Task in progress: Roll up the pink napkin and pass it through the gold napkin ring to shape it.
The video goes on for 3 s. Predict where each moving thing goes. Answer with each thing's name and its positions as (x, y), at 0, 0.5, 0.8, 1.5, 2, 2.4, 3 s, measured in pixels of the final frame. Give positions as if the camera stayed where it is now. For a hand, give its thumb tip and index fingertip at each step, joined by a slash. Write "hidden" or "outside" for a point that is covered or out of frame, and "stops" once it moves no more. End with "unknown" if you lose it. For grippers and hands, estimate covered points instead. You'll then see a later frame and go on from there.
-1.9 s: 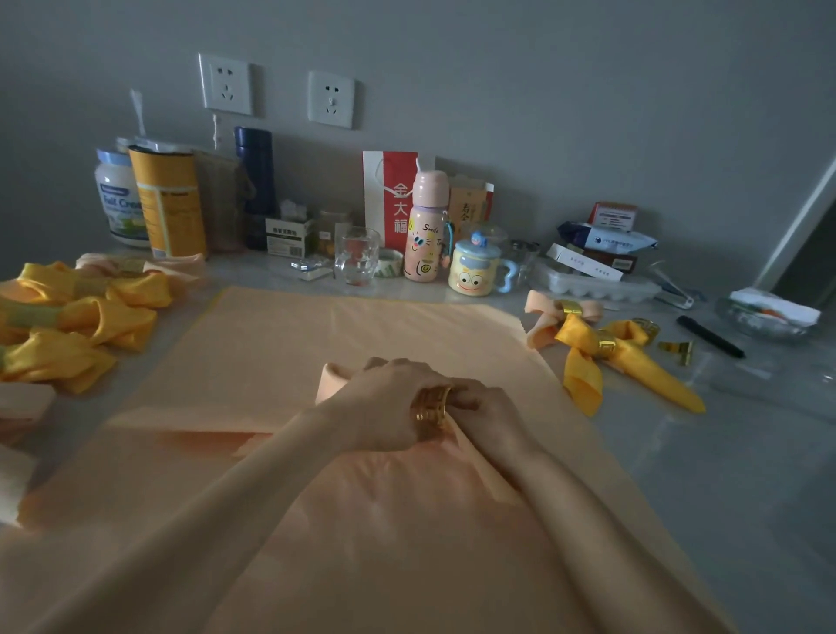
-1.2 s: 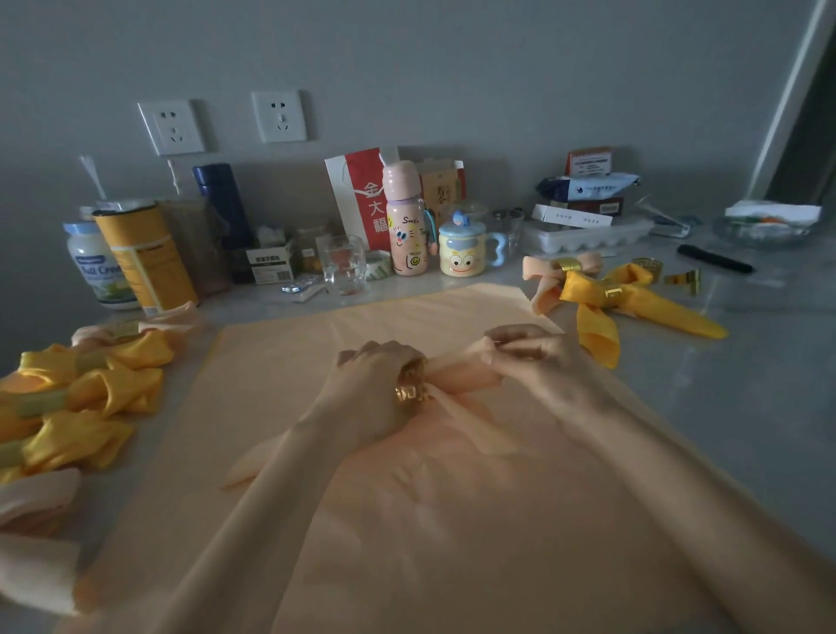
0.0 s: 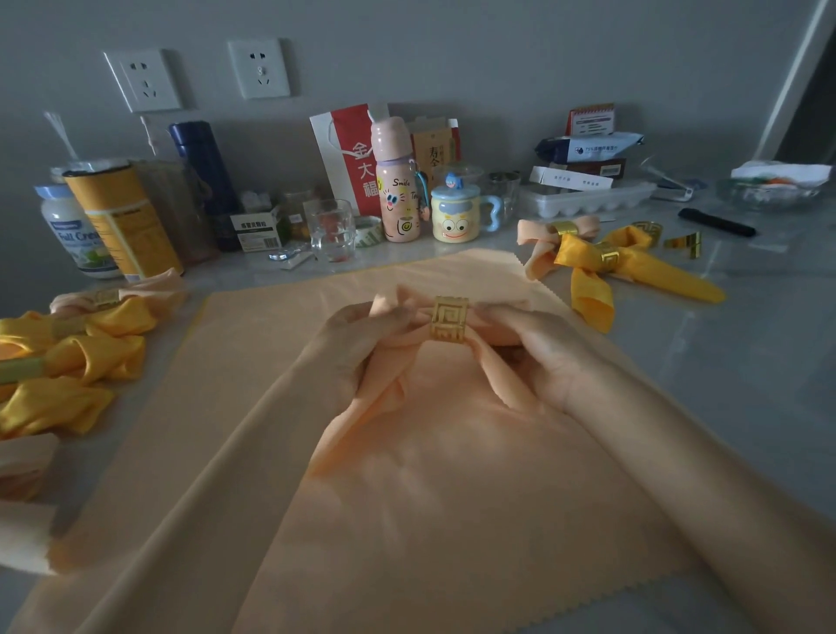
pink napkin folded into a bow: (438, 335) (431, 348) (436, 323) (429, 323) (435, 307) (425, 325) (365, 292)
gold napkin ring: (449, 320) (438, 337) (446, 316) (441, 322) (421, 296) (428, 308) (353, 278)
left hand: (422, 307)/(421, 316) (385, 294)/(387, 310) (393, 276)/(411, 314) (445, 294)/(465, 323) (424, 278)/(432, 292) (446, 299)/(465, 325) (363, 253)/(377, 296)
right hand: (467, 311)/(468, 317) (489, 335)/(474, 294) (493, 316)/(479, 317) (475, 304)/(493, 267) (471, 340)/(454, 317) (433, 372)/(428, 368) (400, 385)/(413, 420)

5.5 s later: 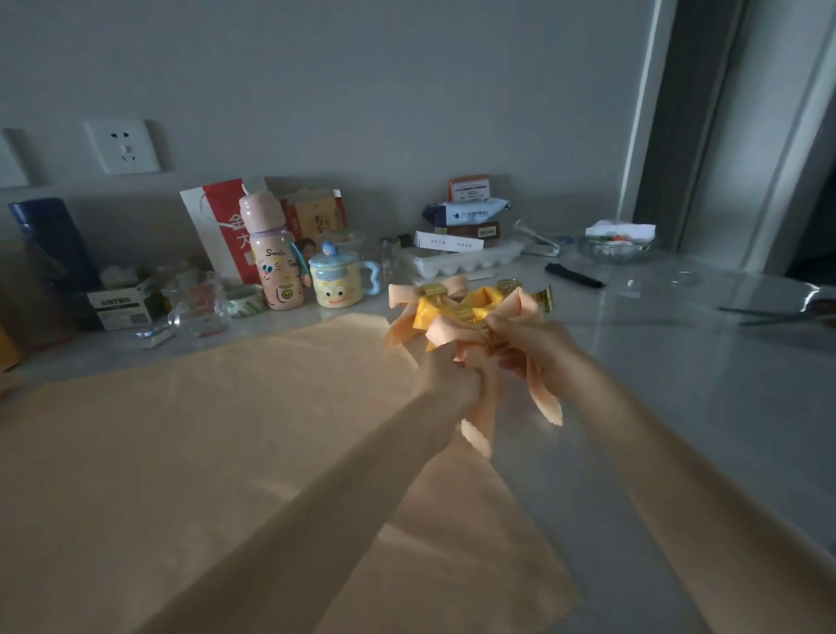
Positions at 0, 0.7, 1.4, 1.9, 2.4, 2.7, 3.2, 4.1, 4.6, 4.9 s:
pink napkin folded into a bow: (486, 337) (507, 341) stops
gold napkin ring: (491, 332) (511, 336) stops
pink cloth napkin: (248, 451) (248, 451) (220, 493) (173, 540) (229, 522) (233, 508) (311, 508) (311, 495) (281, 480) (279, 481)
left hand: (471, 362)/(476, 349) (492, 404)/(482, 370) unknown
right hand: (486, 319)/(494, 322) (535, 371)/(543, 343) (515, 424)/(465, 425) (370, 541)/(379, 540) (296, 440)/(307, 430) (316, 449)/(355, 416) (435, 450)/(454, 422) (262, 504)/(274, 447) outside/(89, 554) outside/(95, 544)

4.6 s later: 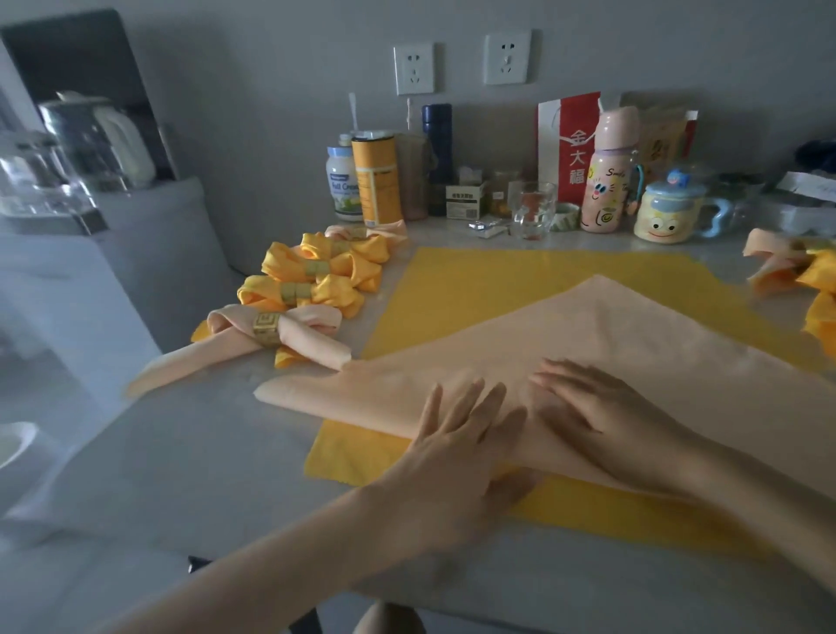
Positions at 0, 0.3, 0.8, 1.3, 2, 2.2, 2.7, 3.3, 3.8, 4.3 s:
pink cloth napkin: (575, 379) (568, 377) (566, 377) (525, 403) (513, 407) (510, 408) (554, 420) (564, 419) (569, 422) (578, 430)
left hand: (539, 476)/(523, 394) (374, 467)/(390, 384) (328, 426)/(330, 392) (191, 594)/(247, 496) (337, 595)/(314, 510) (209, 568)/(201, 485) (571, 422)/(560, 361) (730, 535)/(609, 390) (744, 543)/(613, 395) (745, 523)/(637, 399)
right hand: (537, 402)/(519, 362) (562, 405)/(524, 357) (513, 427)/(498, 367) (461, 450)/(431, 420) (427, 480)/(414, 441) (466, 501)/(407, 422) (583, 428)/(550, 391) (713, 485)/(689, 403) outside outside/(720, 491)

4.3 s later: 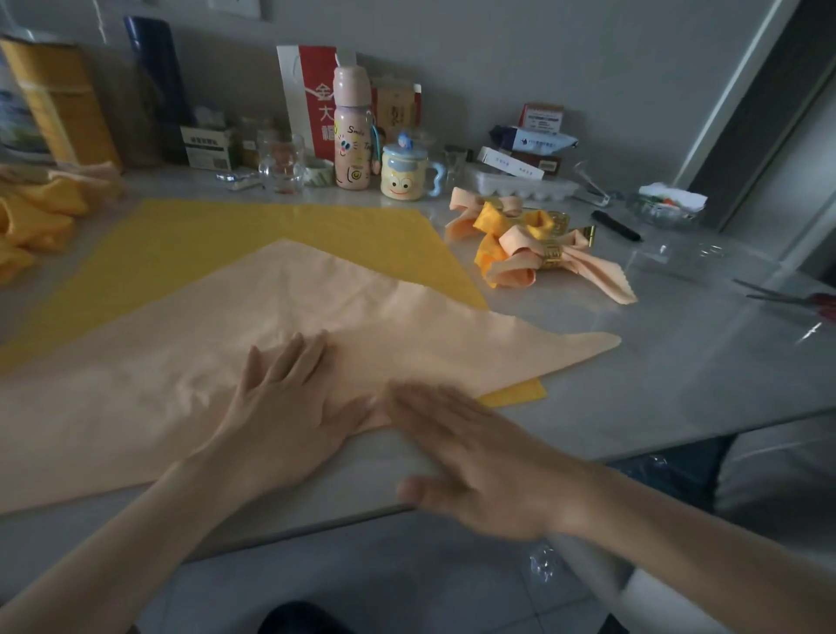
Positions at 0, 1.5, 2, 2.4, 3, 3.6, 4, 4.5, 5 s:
pink cloth napkin: (274, 359) (321, 386) (305, 376) (304, 375) (303, 394) (301, 387) (297, 385) (305, 396) (298, 400)
left hand: (376, 398)/(340, 325) (238, 275)/(219, 279) (245, 265)/(251, 265) (268, 252)/(265, 250) (282, 265)/(276, 270) (291, 271)/(281, 265) (289, 265)/(292, 258) (301, 287)/(294, 278) (288, 281)/(293, 273)
right hand: (402, 489)/(383, 382) (397, 279)/(399, 283) (339, 257)/(349, 269) (333, 263)/(333, 253) (348, 265)/(321, 270) (301, 265)/(299, 263) (307, 267)/(316, 266) (312, 273)/(310, 283) (304, 276)/(304, 265)

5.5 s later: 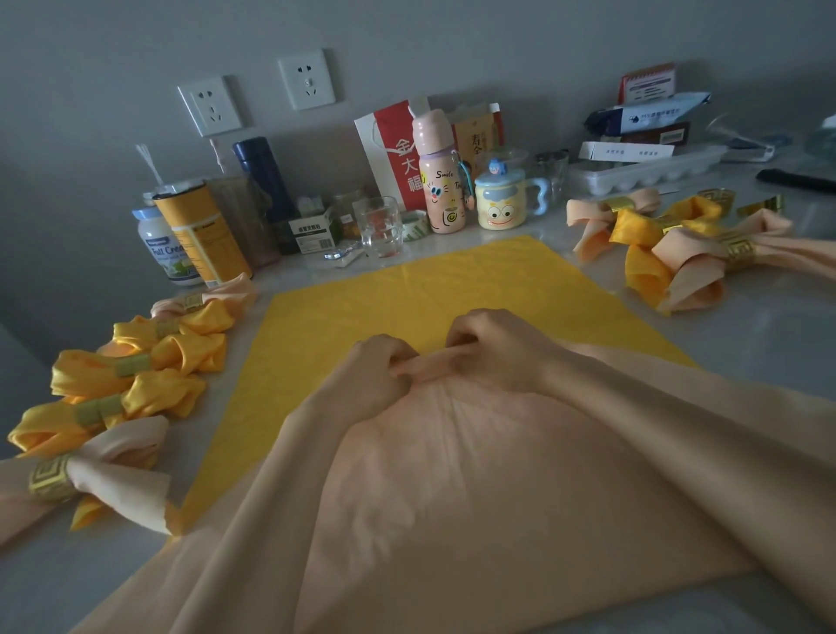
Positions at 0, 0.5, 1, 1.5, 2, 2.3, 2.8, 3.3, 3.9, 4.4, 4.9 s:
pink cloth napkin: (464, 490) (459, 497) (452, 501) (459, 501) (457, 506) (456, 500) (458, 497) (472, 508) (479, 506) (459, 498) (467, 508)
left hand: (408, 372)/(420, 360) (424, 365)/(424, 368) (415, 384)/(413, 379) (419, 399)/(413, 377) (431, 404)/(415, 413) (425, 414)/(420, 409) (423, 424)/(407, 404) (448, 411)/(414, 424) (428, 445)/(432, 414) (385, 461)/(401, 435) (441, 436)/(433, 422)
right hand: (449, 354)/(450, 357) (463, 368)/(445, 376) (423, 383)/(414, 353) (495, 367)/(480, 368) (444, 380)/(423, 366) (471, 386)/(456, 358) (517, 385)/(504, 382) (480, 377)/(493, 384) (501, 400)/(494, 387) (553, 412)/(538, 401) (483, 399)/(524, 417)

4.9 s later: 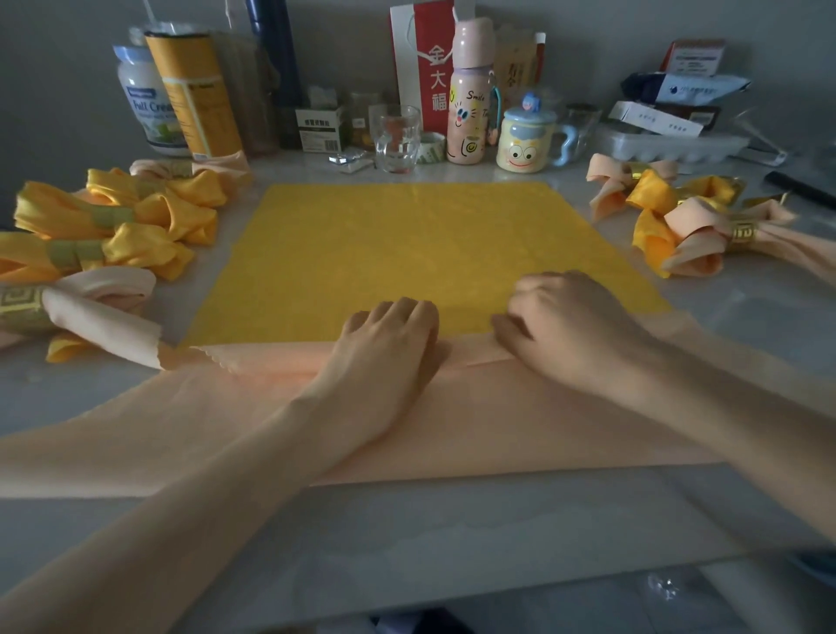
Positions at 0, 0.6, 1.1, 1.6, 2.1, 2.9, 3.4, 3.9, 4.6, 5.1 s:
pink cloth napkin: (457, 405) (476, 403) (502, 416) (471, 418) (465, 424) (487, 425) (467, 424) (487, 416) (489, 397) (484, 402)
left hand: (446, 337)/(437, 326) (454, 353)/(447, 307) (480, 368)/(462, 354) (450, 347)/(444, 310) (442, 354)/(434, 302) (412, 369)/(429, 388) (382, 358)/(393, 382) (442, 364)/(462, 373) (466, 402)/(447, 383) (485, 372)/(466, 325)
right hand: (493, 311)/(527, 335) (512, 330)/(493, 303) (549, 382)/(547, 378) (465, 323)/(480, 322) (465, 340)/(467, 301) (561, 389)/(523, 400) (558, 389)/(521, 396) (545, 386)/(516, 387) (568, 385)/(537, 366) (526, 365)/(508, 365)

